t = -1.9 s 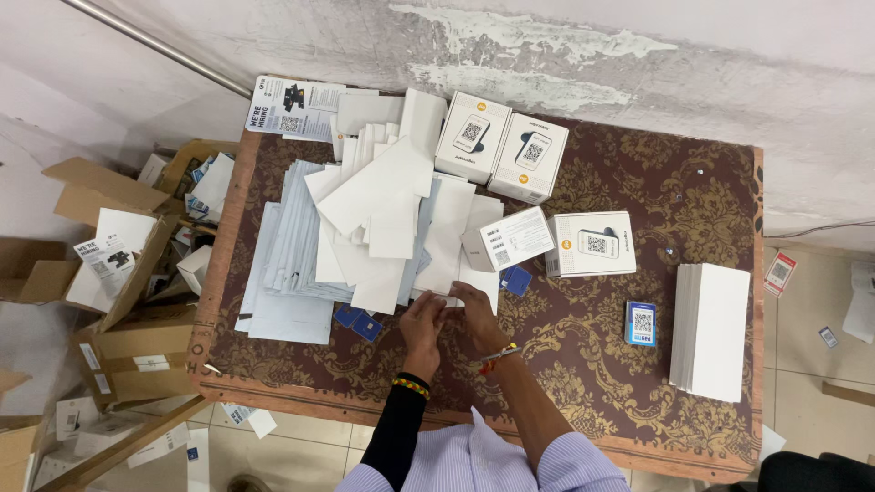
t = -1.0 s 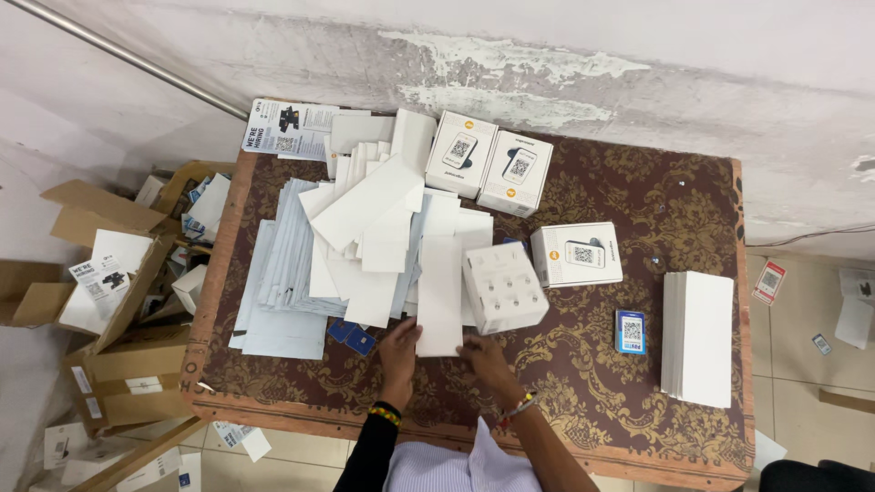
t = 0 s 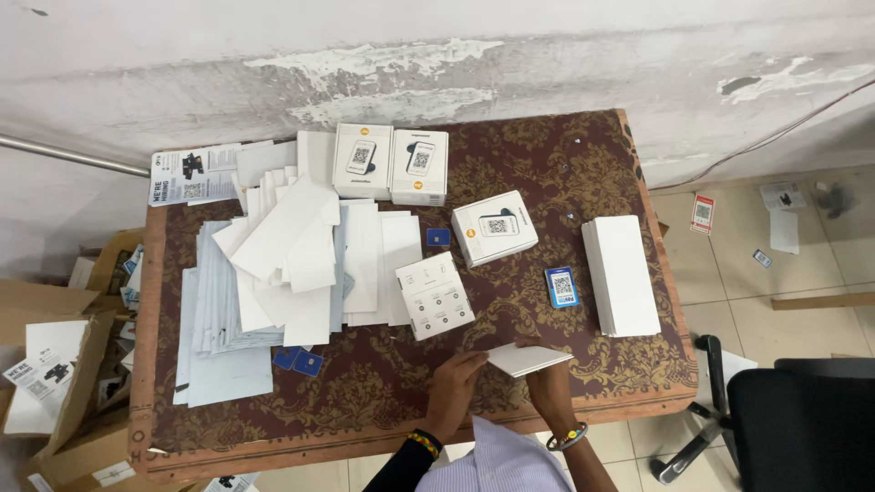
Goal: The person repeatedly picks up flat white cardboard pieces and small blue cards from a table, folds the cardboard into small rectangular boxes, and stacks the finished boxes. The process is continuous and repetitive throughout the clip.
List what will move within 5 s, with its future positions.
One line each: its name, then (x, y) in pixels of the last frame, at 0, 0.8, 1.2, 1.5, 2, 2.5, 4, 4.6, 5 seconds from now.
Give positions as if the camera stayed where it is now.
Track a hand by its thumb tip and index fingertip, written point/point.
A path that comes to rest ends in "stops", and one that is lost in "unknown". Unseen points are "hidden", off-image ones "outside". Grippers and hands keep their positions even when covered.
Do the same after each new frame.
white box with printed icons: (435, 295) (435, 295) (435, 295) (435, 295) (435, 295) (439, 290) (494, 224) (495, 204) (495, 204)
white box with QR device picture: (495, 227) (495, 227) (495, 227) (495, 227) (495, 227) (495, 227) (507, 166) (508, 145) (508, 145)
bunch of flat white cardboard pieces: (526, 359) (573, 288) (620, 269) (621, 271) stops
left hand: (480, 365)/(487, 354) (581, 322)/(579, 310) (639, 300)/(637, 298) (639, 298)/(633, 296) (646, 303)/(636, 283) (521, 309)/(476, 291) (443, 331)/(423, 303) (384, 324)/(361, 321) (393, 322)/(363, 311)
right hand: (528, 359)/(519, 343) (619, 325)/(622, 309) (671, 303)/(675, 282) (675, 301)/(677, 282) (677, 300)/(684, 277) (620, 318)/(622, 295) (511, 252)/(495, 251) (410, 312)/(416, 301) (410, 311)/(410, 307)

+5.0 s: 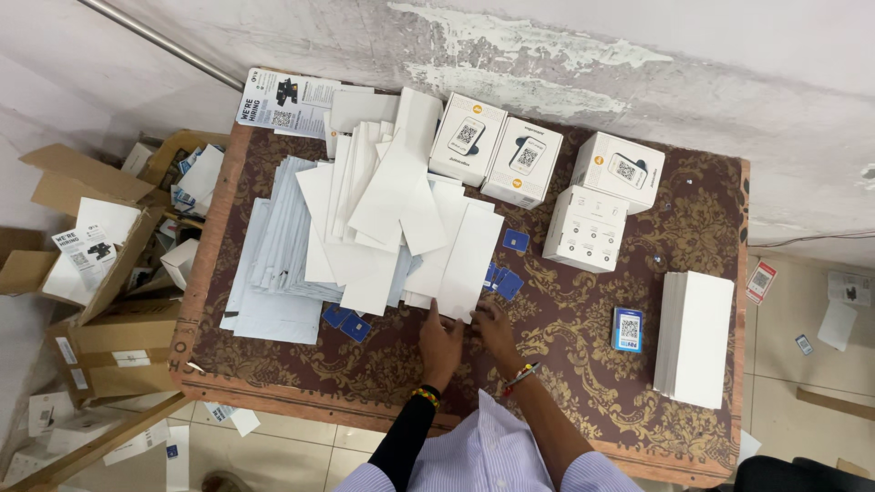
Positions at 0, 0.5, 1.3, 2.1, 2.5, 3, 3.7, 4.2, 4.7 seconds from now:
bunch of flat white cardboard pieces: (469, 265) (473, 268) (541, 331) (601, 335) (760, 343) (726, 341) (726, 335) (719, 342) (719, 342)
left hand: (460, 321)/(431, 299) (448, 308)/(441, 307) (504, 355)/(504, 343) (599, 368)/(595, 359) (765, 380)/(760, 369) (741, 385)/(721, 344) (702, 400)/(698, 351) (572, 385)/(548, 351) (455, 312)/(427, 311)
right hand: (474, 312)/(472, 306) (481, 313)/(478, 313) (537, 360)/(543, 353) (631, 375)/(639, 359) (795, 397)/(802, 380) (779, 373)/(802, 362) (710, 384)/(780, 349) (703, 382)/(776, 355) (556, 380)/(585, 346)

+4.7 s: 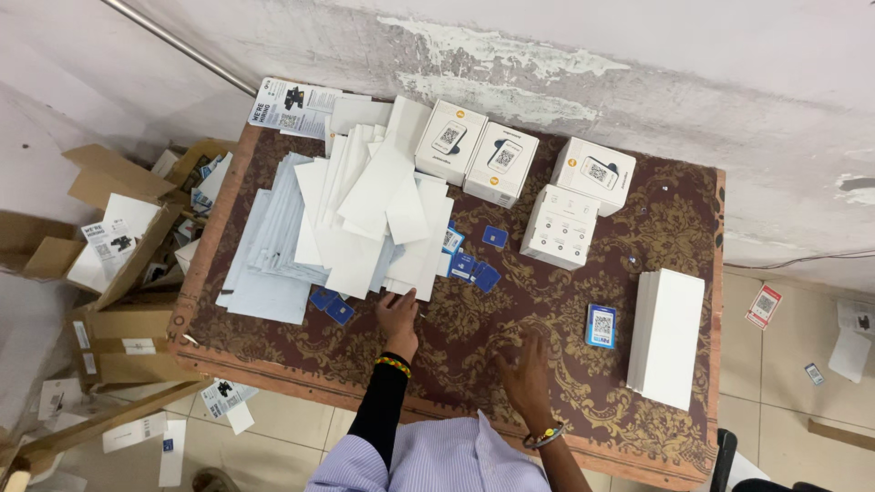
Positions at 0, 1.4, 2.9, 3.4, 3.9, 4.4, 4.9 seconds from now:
bunch of flat white cardboard pieces: (420, 253) (420, 248) (456, 305) (443, 299) (445, 297) (473, 297) (553, 346)
left hand: (414, 294)/(392, 295) (401, 284)/(388, 273) (440, 317)/(439, 318) (430, 315)/(438, 317) (436, 323)/(434, 302) (458, 351)/(454, 296) (534, 368)/(546, 340)
right hand: (498, 357)/(528, 327) (426, 284)/(433, 276) (452, 343)/(454, 351) (463, 317)/(477, 307) (444, 315)/(444, 309) (446, 334)/(467, 299) (535, 358)/(581, 334)

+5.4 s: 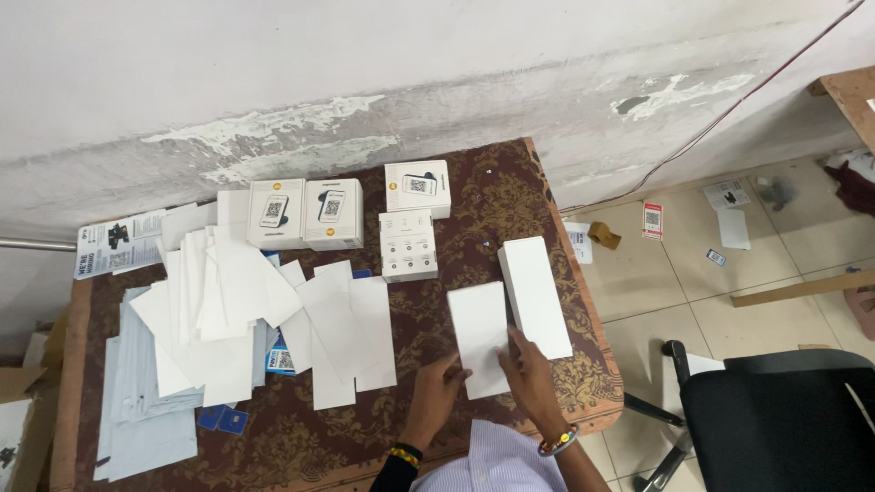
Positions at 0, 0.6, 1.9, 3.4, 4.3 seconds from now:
bunch of flat white cardboard pieces: (481, 339) (531, 302) (542, 302) stops
bunch of flat white cardboard pieces: (331, 342) (331, 342) (331, 342) (310, 353) (396, 387)
left hand: (468, 371)/(463, 350) (535, 335)/(518, 307) (390, 370)/(346, 366) (290, 409)/(273, 404) (348, 393)/(354, 383)
right hand: (497, 351)/(511, 324) (562, 311)/(568, 288) (446, 386)/(442, 344) (333, 393)/(386, 361) (397, 396)/(399, 385)

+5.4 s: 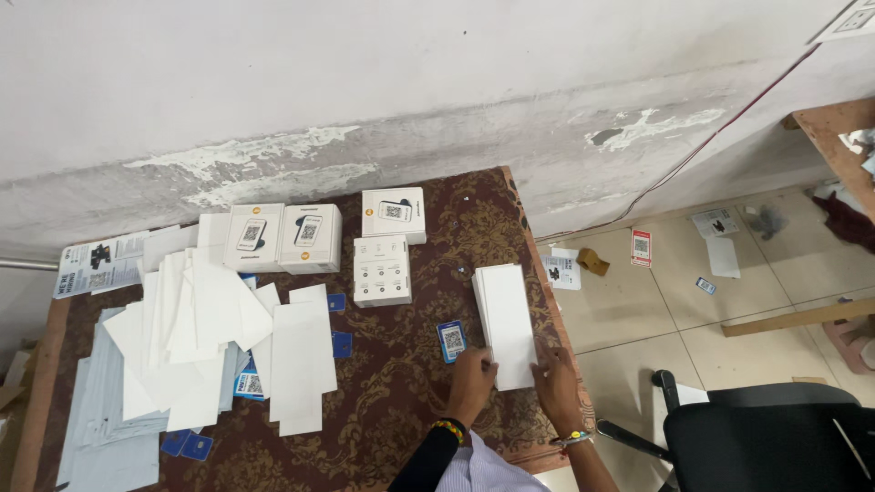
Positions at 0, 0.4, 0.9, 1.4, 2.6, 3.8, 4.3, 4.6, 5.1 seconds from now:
bunch of flat white cardboard pieces: (297, 366) (297, 366) (297, 366) (297, 366) (277, 377) (332, 410) (322, 402) (373, 393) (497, 330)
left hand: (499, 365)/(496, 356) (519, 377)/(480, 341) (550, 368)/(487, 332) (531, 373)/(485, 337) (289, 422)/(242, 403) (309, 453)/(312, 431) (306, 441)/(312, 431) (344, 420)/(347, 415) (470, 360)/(469, 345)
right hand: (532, 364)/(539, 341) (513, 325)/(548, 290) (478, 300)/(496, 260) (475, 298)/(498, 258) (364, 441)/(378, 423) (304, 445)/(330, 395) (324, 429)/(342, 394) (389, 410)/(388, 399) (512, 353)/(516, 340)

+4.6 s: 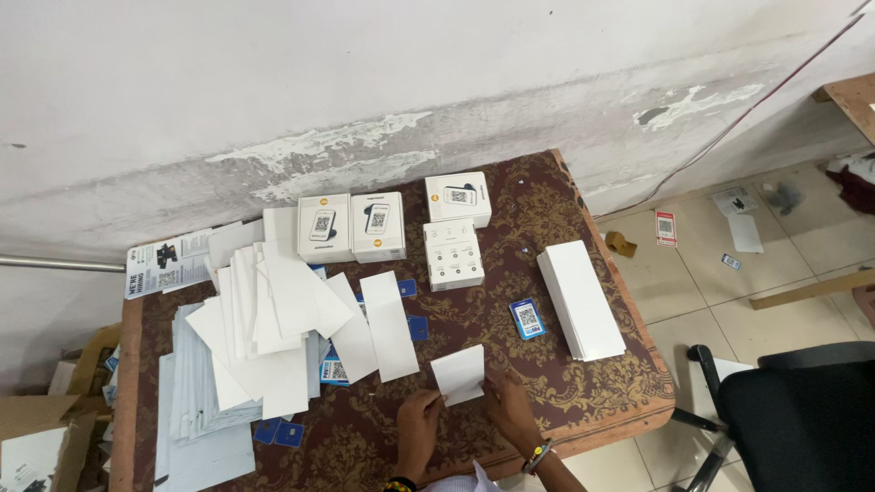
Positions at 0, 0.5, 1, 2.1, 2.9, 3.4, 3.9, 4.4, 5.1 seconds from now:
bunch of flat white cardboard pieces: (459, 374) (582, 305) stops
bunch of flat white cardboard pieces: (390, 325) (390, 325) (390, 325) (390, 325) (370, 336) (373, 339) (391, 375) (416, 369) (454, 352)
left hand: (442, 399)/(442, 395) (571, 331)/(566, 317) (590, 323)/(584, 321) (429, 379)/(385, 376) (362, 380)/(330, 363) (351, 374)/(338, 365) (360, 407)/(361, 402) (387, 410)/(382, 409) (434, 418)/(431, 384)
right hand: (484, 387)/(481, 377) (608, 322)/(608, 311) (620, 312)/(620, 300) (479, 395)/(478, 353) (376, 384)/(380, 354) (380, 374)/(385, 367) (403, 414)/(402, 413) (389, 387)/(416, 361) (422, 404)/(437, 355)

